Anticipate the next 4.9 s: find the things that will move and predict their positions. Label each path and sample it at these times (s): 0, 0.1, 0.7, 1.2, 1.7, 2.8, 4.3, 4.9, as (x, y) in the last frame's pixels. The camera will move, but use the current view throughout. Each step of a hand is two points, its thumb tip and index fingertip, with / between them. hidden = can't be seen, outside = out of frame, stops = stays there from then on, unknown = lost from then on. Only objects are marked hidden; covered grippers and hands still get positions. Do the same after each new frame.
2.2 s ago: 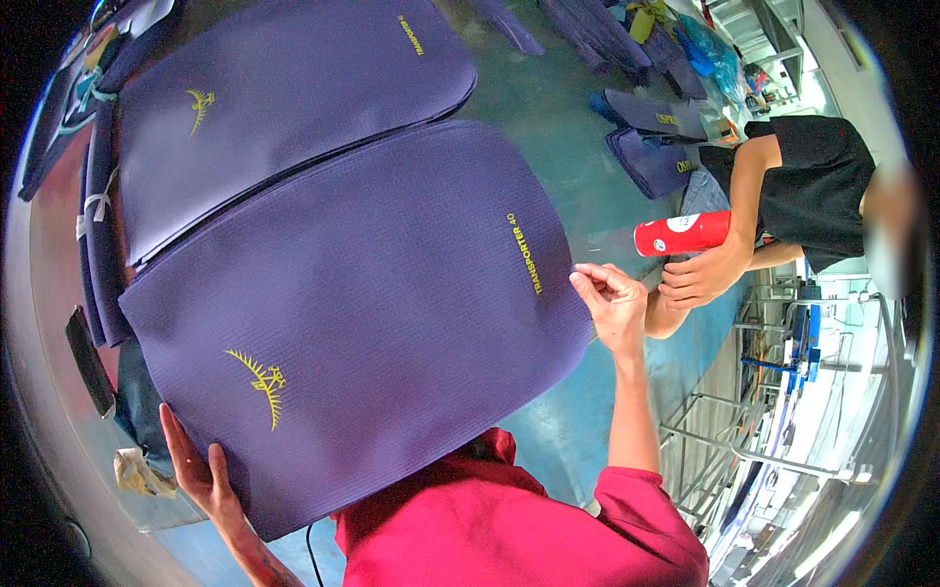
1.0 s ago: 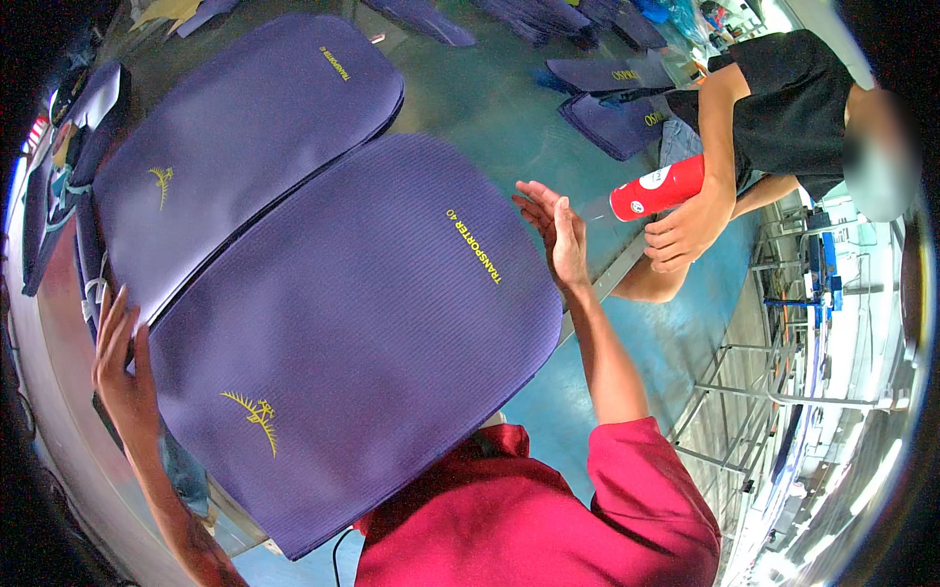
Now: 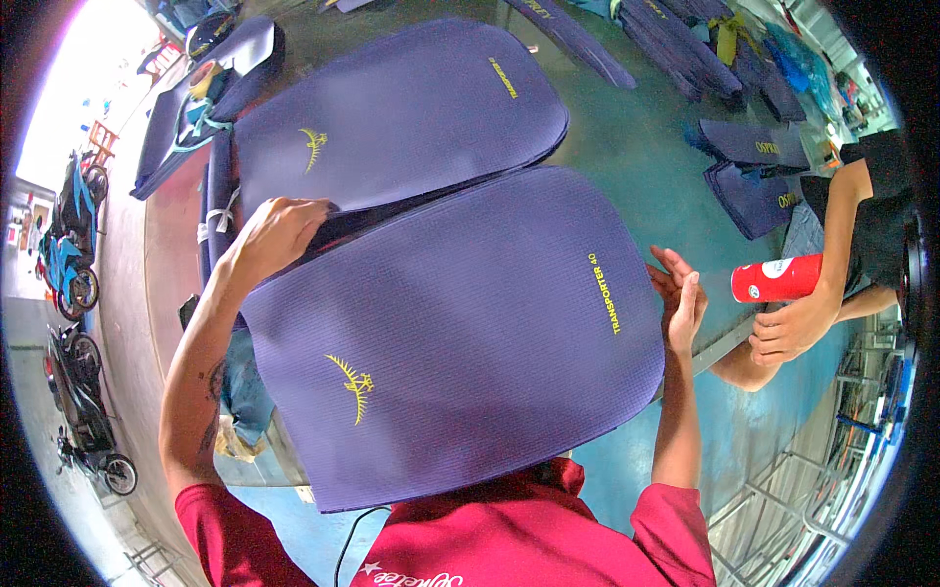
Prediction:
purple fabric panel with yellow logo: (404, 117) (403, 117) (375, 60) (399, 297) (445, 335) (440, 354) (552, 390) (552, 390)
purple fabric panel with yellow logo: hidden hidden (382, 130) (382, 130) (382, 130) (382, 130) (319, 73) (369, 319)
left hand: (319, 225)/(326, 212) (321, 216)/(323, 213) (243, 88)/(253, 71) (365, 467)/(363, 448) (271, 398)/(262, 385) (290, 415)/(294, 422) (228, 139)/(223, 108) (285, 425)/(256, 407)
right hand: (698, 273)/(669, 251) (698, 270)/(669, 248) (642, 124)/(582, 137) (553, 197)/(555, 208) (625, 304)/(632, 305) unknown

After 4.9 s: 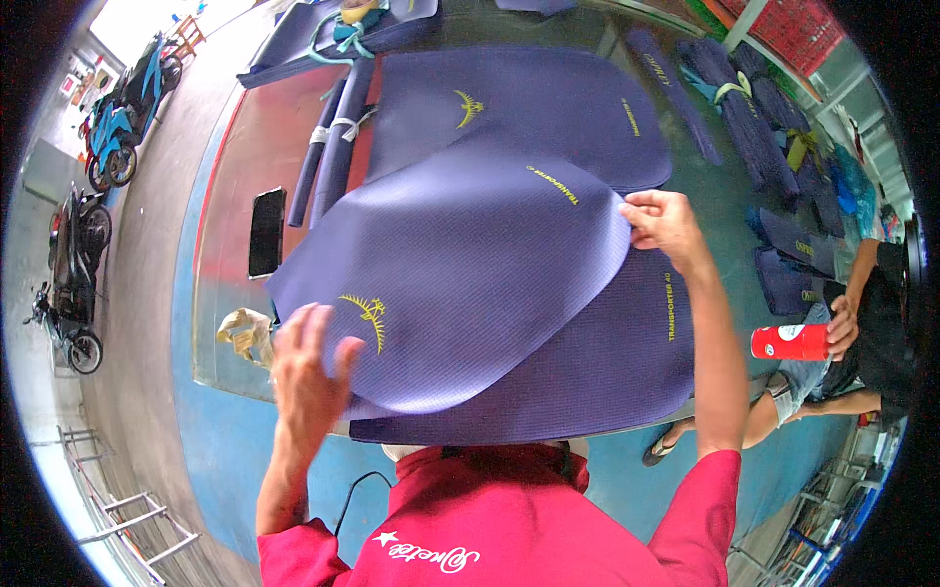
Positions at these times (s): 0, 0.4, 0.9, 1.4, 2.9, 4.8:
purple fabric panel with yellow logo: (455, 271) (495, 273) (516, 322) (530, 322) (534, 342) (534, 342)
purple fabric panel with yellow logo: (536, 106) (536, 106) (536, 106) (536, 106) (536, 106) (654, 227)
left hand: (354, 337)/(326, 310) (287, 346)/(292, 355) (312, 325)/(312, 321) (336, 323)/(333, 311) (431, 345)/(415, 278) unknown
right hand: (623, 208)/(626, 202) (683, 226)/(680, 222) (686, 327)/(686, 326) (696, 332)/(701, 323) (670, 312)/(700, 274) (748, 190)/(666, 186)

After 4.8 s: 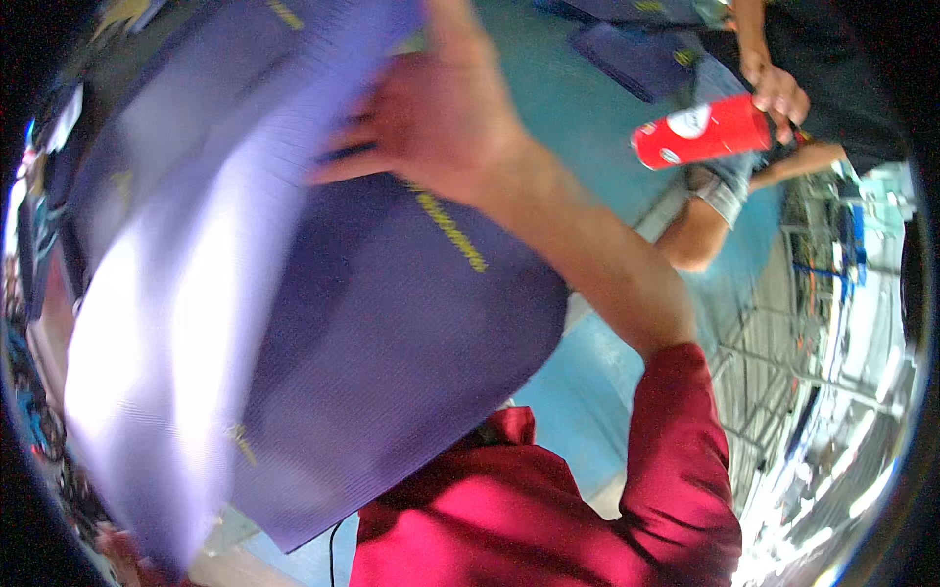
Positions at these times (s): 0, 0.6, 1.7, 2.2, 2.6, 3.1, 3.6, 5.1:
purple fabric panel with yellow logo: (206, 249) (352, 303) (369, 309) stops
purple fabric panel with yellow logo: (169, 103) (169, 103) (169, 103) (169, 103) (169, 103) (174, 130) (168, 119) (188, 256)
right hand: outside/(319, 64) (533, 164)/(505, 134) (566, 188)/(566, 181) (549, 192)/(552, 186) (552, 151)/(545, 101) (568, 143)/(559, 73) (388, 49)/(376, 16) (263, 57)/(275, 24)

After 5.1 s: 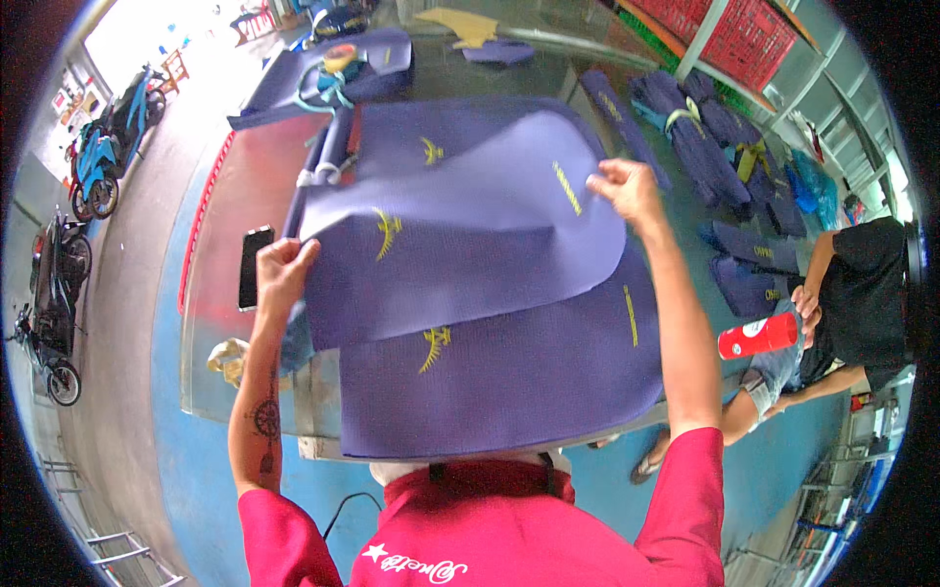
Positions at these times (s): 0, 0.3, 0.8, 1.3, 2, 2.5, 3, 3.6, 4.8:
purple fabric panel with yellow logo: (470, 235) (500, 303) (506, 342) (507, 340) (507, 340) (507, 340) (507, 340) hidden hidden
purple fabric panel with yellow logo: (455, 129) (455, 129) (455, 129) (455, 129) (508, 156) (501, 155) (506, 121) (498, 326) (497, 336)
left hand: (313, 246)/(310, 256) (316, 317)/(313, 309) (341, 344)/(341, 353) (346, 336)/(334, 330) (374, 208)/(354, 199) (374, 181)/(358, 176) (318, 107)/(327, 104) (325, 373)/(328, 363) (339, 351)/(334, 355)
right hand: (590, 184)/(597, 170) (684, 257)/(683, 260) (664, 324)/(667, 331) (663, 319)/(673, 309) (604, 202)/(624, 197) (616, 193)/(627, 190) (681, 143)/(676, 143) (667, 357)/(669, 353) (677, 344)/(678, 347)

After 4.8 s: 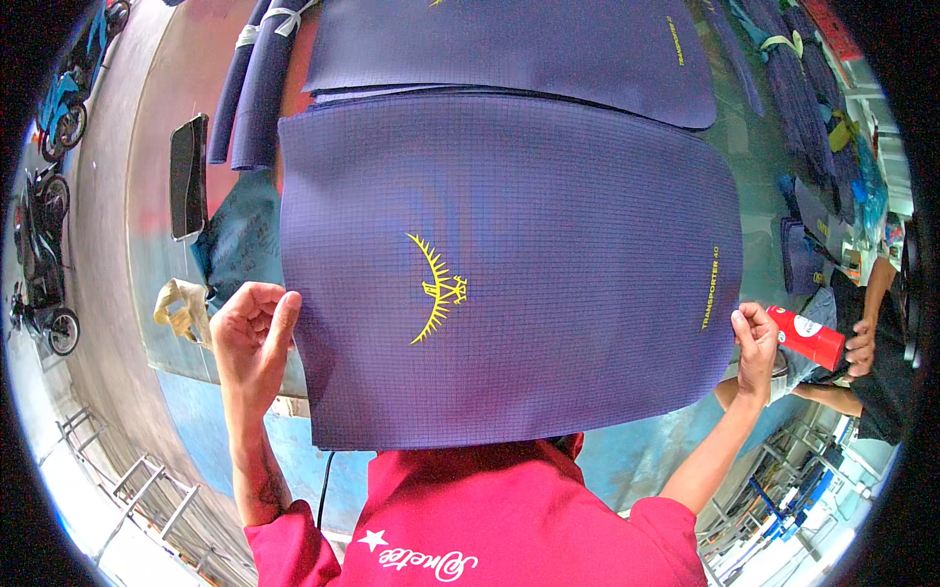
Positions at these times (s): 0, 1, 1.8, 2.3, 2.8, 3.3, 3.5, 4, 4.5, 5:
purple fabric panel with yellow logo: (521, 37) (521, 37) outside outside (530, 237) (540, 279) (549, 278) (540, 274) stops
left hand: (294, 296)/(288, 301) (371, 61)/(318, 54) outside unknown
right hand: (735, 313)/(735, 316) (750, 165)/(762, 132) (707, 101)/(700, 97) (786, 98)/(701, 77) (778, 260)/(780, 219) (721, 328)/(722, 322) (724, 320)/(721, 324) (718, 319)/(714, 326) (740, 317)/(742, 311) (603, 321)/(636, 253)

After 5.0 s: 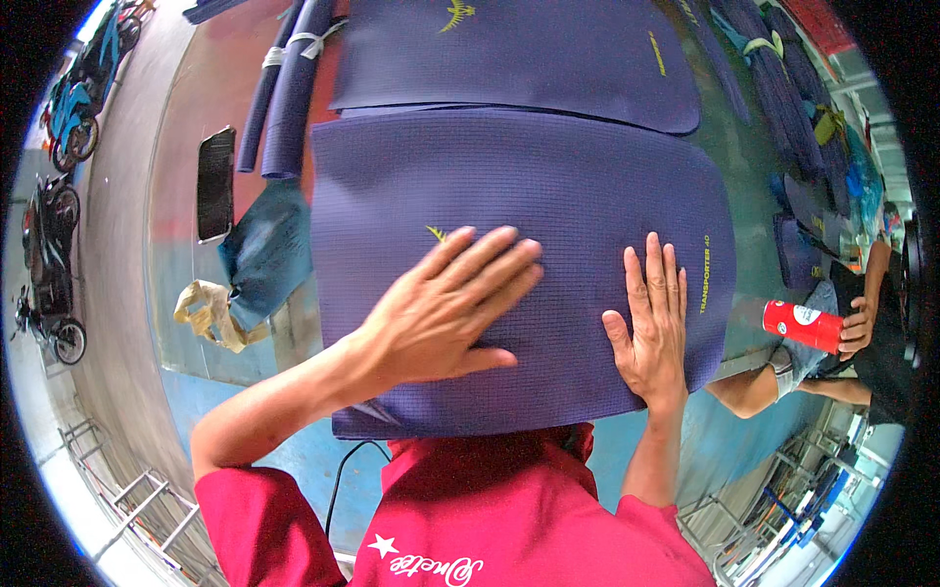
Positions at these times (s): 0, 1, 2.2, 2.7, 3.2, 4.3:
purple fabric panel with yellow logo: (521, 47) (521, 47) (549, 22) outside (542, 266) (554, 278)
left hand: (509, 365)/(535, 267) (429, 154)/(416, 110) outside unknown
right hand: (604, 311)/(630, 248) (709, 265)/(733, 240) (745, 263)/(758, 230) (827, 203)/(726, 135) (734, 293)/(735, 280) (719, 319)/(737, 302)

